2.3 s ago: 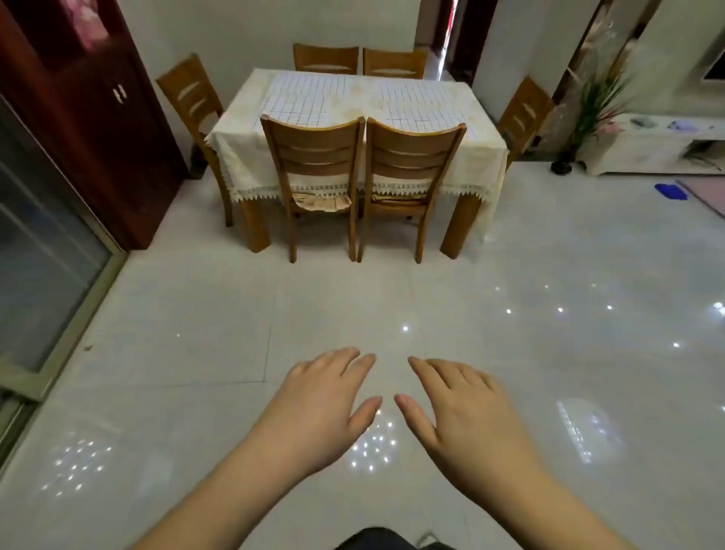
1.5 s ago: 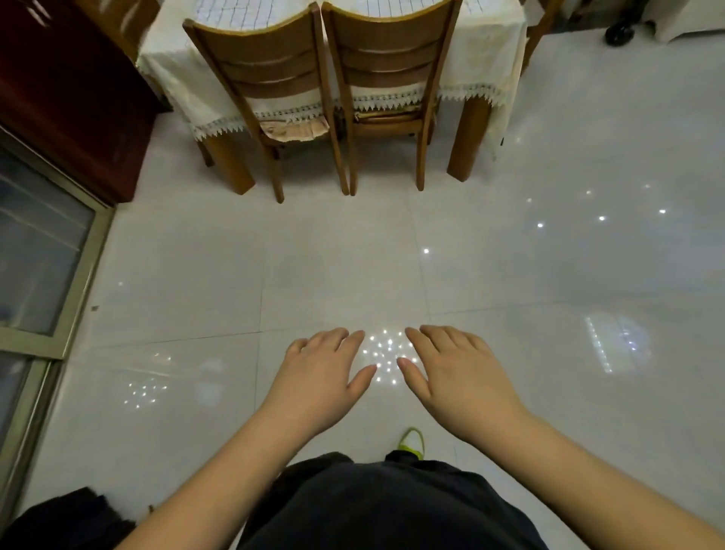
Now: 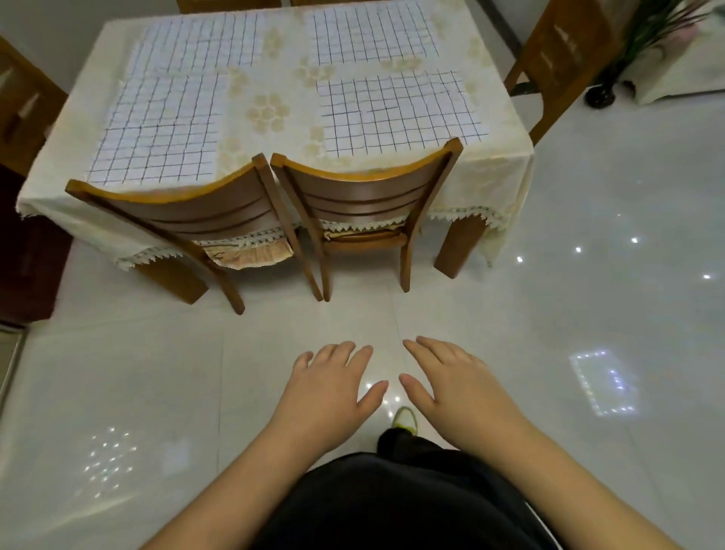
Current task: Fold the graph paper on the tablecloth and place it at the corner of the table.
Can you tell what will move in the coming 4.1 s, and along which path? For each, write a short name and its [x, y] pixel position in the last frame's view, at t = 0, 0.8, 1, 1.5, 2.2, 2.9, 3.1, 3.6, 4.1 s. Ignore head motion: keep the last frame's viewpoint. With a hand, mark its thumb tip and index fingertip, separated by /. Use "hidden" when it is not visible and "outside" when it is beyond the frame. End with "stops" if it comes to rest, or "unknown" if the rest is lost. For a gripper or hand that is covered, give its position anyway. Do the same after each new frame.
white black-grid graph paper: [400, 112] [400, 112] [400, 112] [400, 112] [400, 112] [398, 116] [398, 115] [397, 99] [393, 97]
left hand: [384, 376]/[373, 336] [371, 139]/[363, 132] [353, 97]/[348, 96] [380, 81]/[376, 83] [382, 116]/[371, 108] [350, 124]/[351, 116] [349, 122]/[349, 117] [351, 89]/[348, 100] [332, 95]/[332, 95]
right hand: [401, 371]/[402, 333] [383, 132]/[389, 129] [384, 94]/[389, 82] [393, 77]/[397, 79] [427, 118]/[428, 98] [438, 117]/[439, 110] [438, 115]/[440, 110] [440, 98]/[441, 96] [456, 96]/[443, 89]

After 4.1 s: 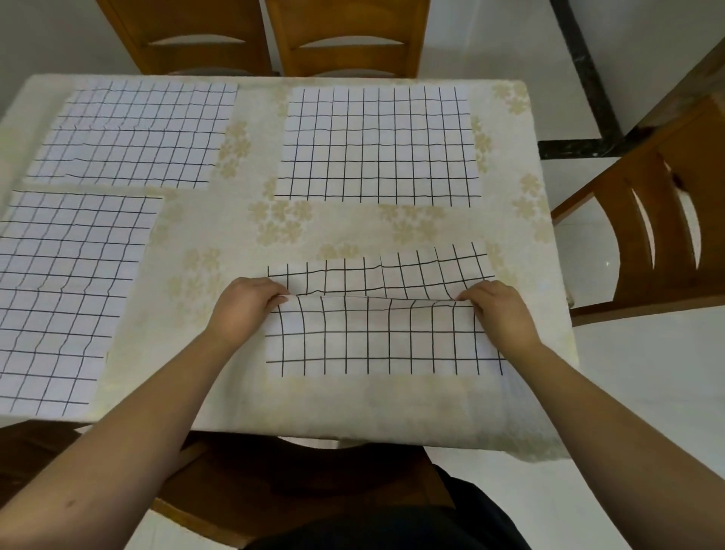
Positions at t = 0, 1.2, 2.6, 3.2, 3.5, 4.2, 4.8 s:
white black-grid graph paper: [379, 306] [360, 334] [377, 341] [417, 339] [423, 330] [432, 331] [435, 331]
left hand: [281, 297]/[282, 296] [246, 364]/[246, 348] [264, 336]/[259, 332] [396, 322]/[398, 314] [447, 335]/[446, 327] [410, 352]/[409, 320] [402, 353]/[401, 319]
right hand: [482, 308]/[462, 297] [424, 400]/[412, 375] [356, 390]/[362, 351] [434, 304]/[409, 313] [445, 305]/[442, 321] [480, 331]/[482, 331] [488, 329]/[491, 327]

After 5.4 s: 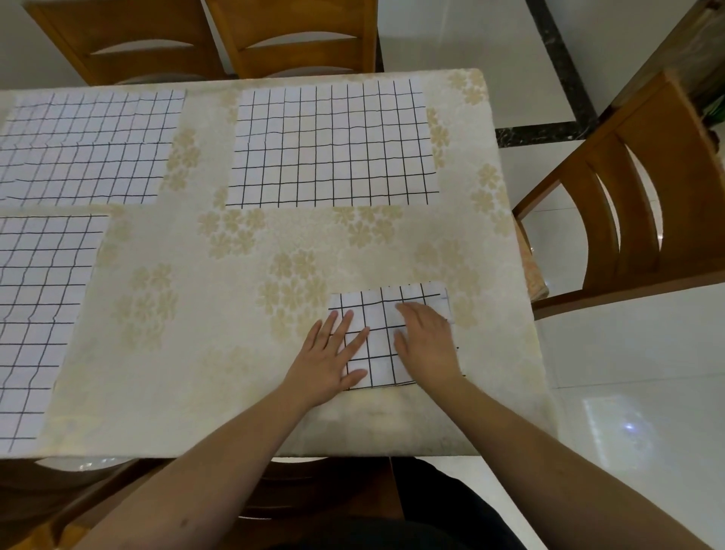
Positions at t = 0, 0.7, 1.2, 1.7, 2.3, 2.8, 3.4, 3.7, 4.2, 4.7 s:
white black-grid graph paper: [391, 337] [391, 337] [391, 337] [390, 337] [389, 333] [396, 332] [364, 373] [360, 372] [350, 367] [334, 358]
left hand: [363, 366]/[360, 328] [364, 367]/[361, 322] [337, 320]/[319, 324] [340, 324]/[335, 325] [334, 333]/[332, 331] [359, 335]/[359, 331] [319, 342]/[325, 330] [315, 337]/[312, 350] [313, 364]/[315, 341] [313, 354]/[322, 326]
right hand: [400, 334]/[401, 309] [393, 333]/[411, 299] [394, 333]/[411, 297] [401, 351]/[402, 329] [396, 366]/[394, 351] [394, 344]/[387, 326] [392, 329]/[397, 317] [395, 337]/[407, 334] [386, 339]/[402, 340] [372, 331]/[376, 342]

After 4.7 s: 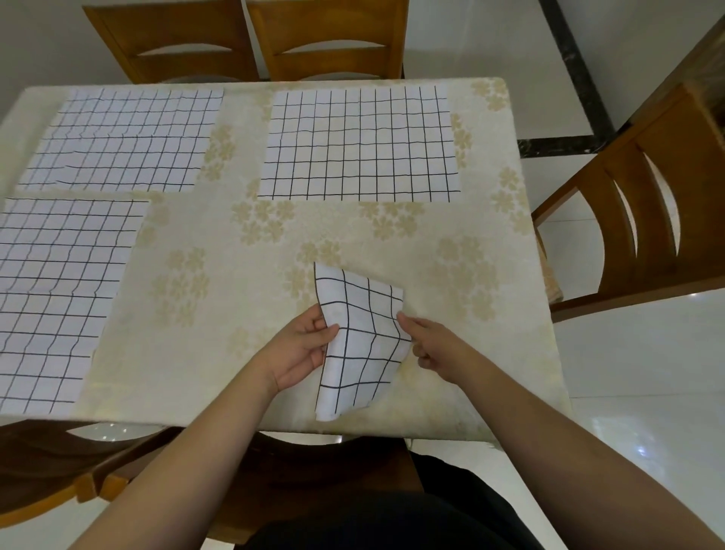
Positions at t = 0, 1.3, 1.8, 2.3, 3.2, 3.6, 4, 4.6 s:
white black-grid graph paper: [359, 338] [375, 337] [382, 333] [381, 331] [383, 336] [383, 336] [382, 338] [372, 341]
left hand: [341, 330]/[349, 307] [326, 348]/[326, 355] [334, 337]/[331, 350] [337, 346]/[326, 339] [373, 357]/[375, 319] [343, 324]/[339, 299] [342, 340]/[335, 340] [344, 342]/[340, 330]
right hand: [395, 314]/[397, 327] [408, 354]/[426, 377] [419, 349]/[424, 373] [420, 345]/[425, 363] [389, 340]/[398, 312] [420, 340]/[440, 322] [424, 340]/[442, 332] [405, 343]/[425, 337]

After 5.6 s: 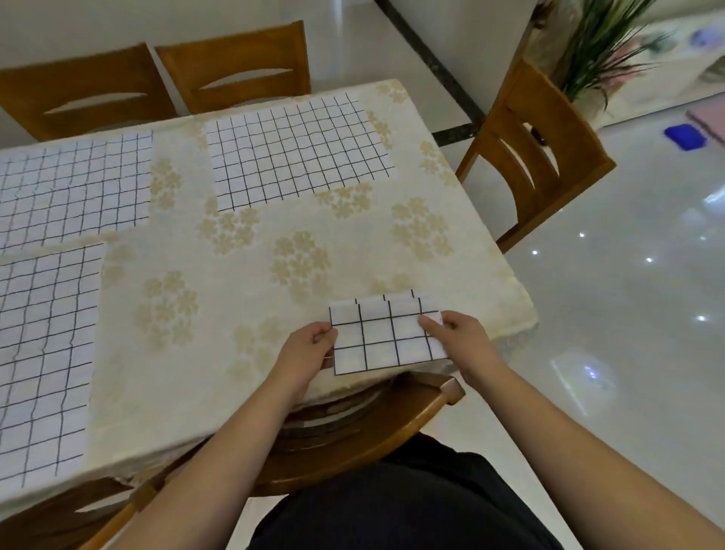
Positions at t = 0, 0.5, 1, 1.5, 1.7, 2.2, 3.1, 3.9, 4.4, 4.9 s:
white black-grid graph paper: [386, 335] [456, 364] [591, 381] [653, 367] [661, 340] [678, 266] [701, 166] [638, 91] [609, 63] [555, 40]
left hand: [335, 329]/[340, 332] [404, 338]/[409, 343] [540, 348]/[538, 355] [604, 333]/[602, 334] [612, 310]/[610, 313] [631, 243]/[637, 244] [660, 158]/[658, 162] [603, 97]/[606, 93] [586, 66]/[581, 72] [536, 46]/[532, 52]
right hand: [419, 316]/[447, 333] [501, 366]/[495, 368] [641, 399]/[639, 406] [707, 383]/[695, 383] [711, 356]/[704, 357] [723, 278]/[715, 282] outside [664, 83]/[662, 86] [627, 52]/[624, 58] [569, 30]/[567, 35]

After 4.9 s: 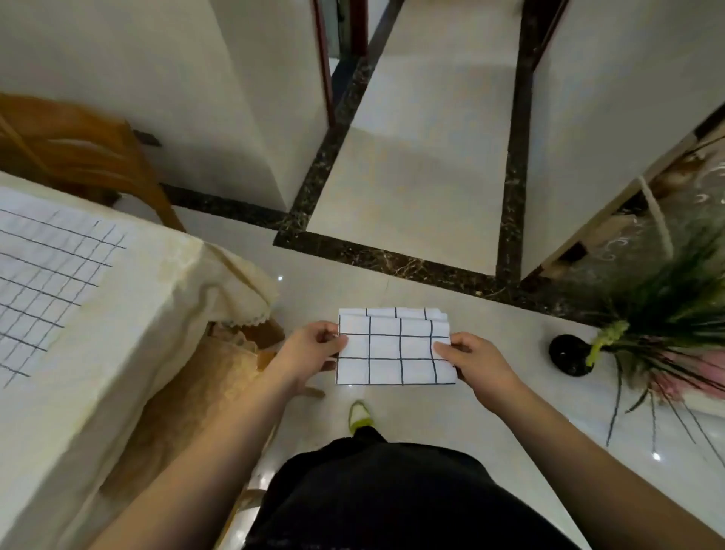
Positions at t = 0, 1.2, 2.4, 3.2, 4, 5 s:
white black-grid graph paper: [395, 347] [288, 209] [156, 266] [134, 273] [147, 278] [147, 278]
left hand: [344, 341]/[345, 341] [254, 225]/[255, 229] [121, 292]/[122, 297] [103, 302]/[87, 304] [134, 282]/[106, 285] [97, 217]/[84, 223]
right hand: [436, 345]/[436, 348] [307, 185]/[307, 184] [165, 234]/[174, 234] [135, 236]/[156, 231] [154, 268]/[134, 266] [124, 200]/[118, 202]

